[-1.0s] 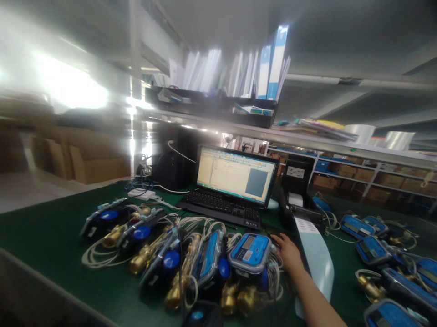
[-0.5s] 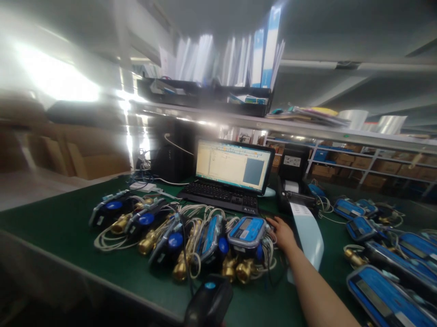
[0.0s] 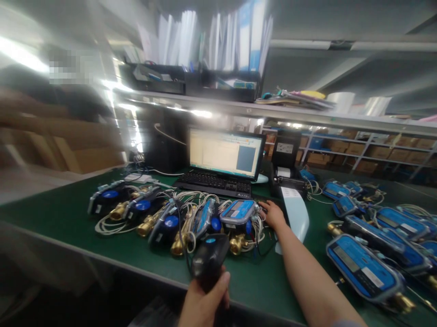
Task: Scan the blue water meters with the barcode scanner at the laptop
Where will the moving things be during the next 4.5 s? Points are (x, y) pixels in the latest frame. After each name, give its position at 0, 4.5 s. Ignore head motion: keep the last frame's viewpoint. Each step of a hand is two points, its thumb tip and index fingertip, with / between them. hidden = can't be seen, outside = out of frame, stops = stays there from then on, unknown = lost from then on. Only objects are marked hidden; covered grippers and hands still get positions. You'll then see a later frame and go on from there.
black barcode scanner: (210, 259) (77, 242)
left hand: (226, 273)/(224, 273) (93, 241)/(106, 226)

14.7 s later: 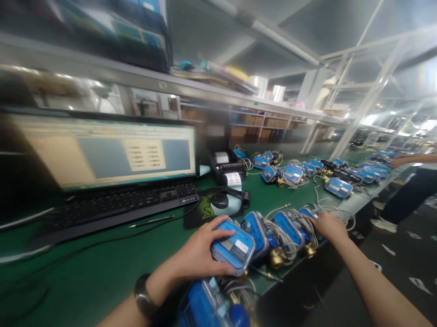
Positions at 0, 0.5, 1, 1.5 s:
blue water meter: (208, 309) (208, 309) outside hidden
blue water meter: (232, 247) (110, 303) stops
blue water meter: (313, 222) (284, 240) (258, 251) (219, 257)
blue water meter: (290, 231) (253, 249) (220, 259) (171, 270)
blue water meter: (259, 236) (208, 256) (165, 269) (96, 290)
left hand: (232, 279)/(234, 236) outside/(85, 296) outside unknown
right hand: (306, 215)/(316, 221) (274, 230)/(291, 240) (247, 237)/(265, 242) (212, 244)/(228, 245)

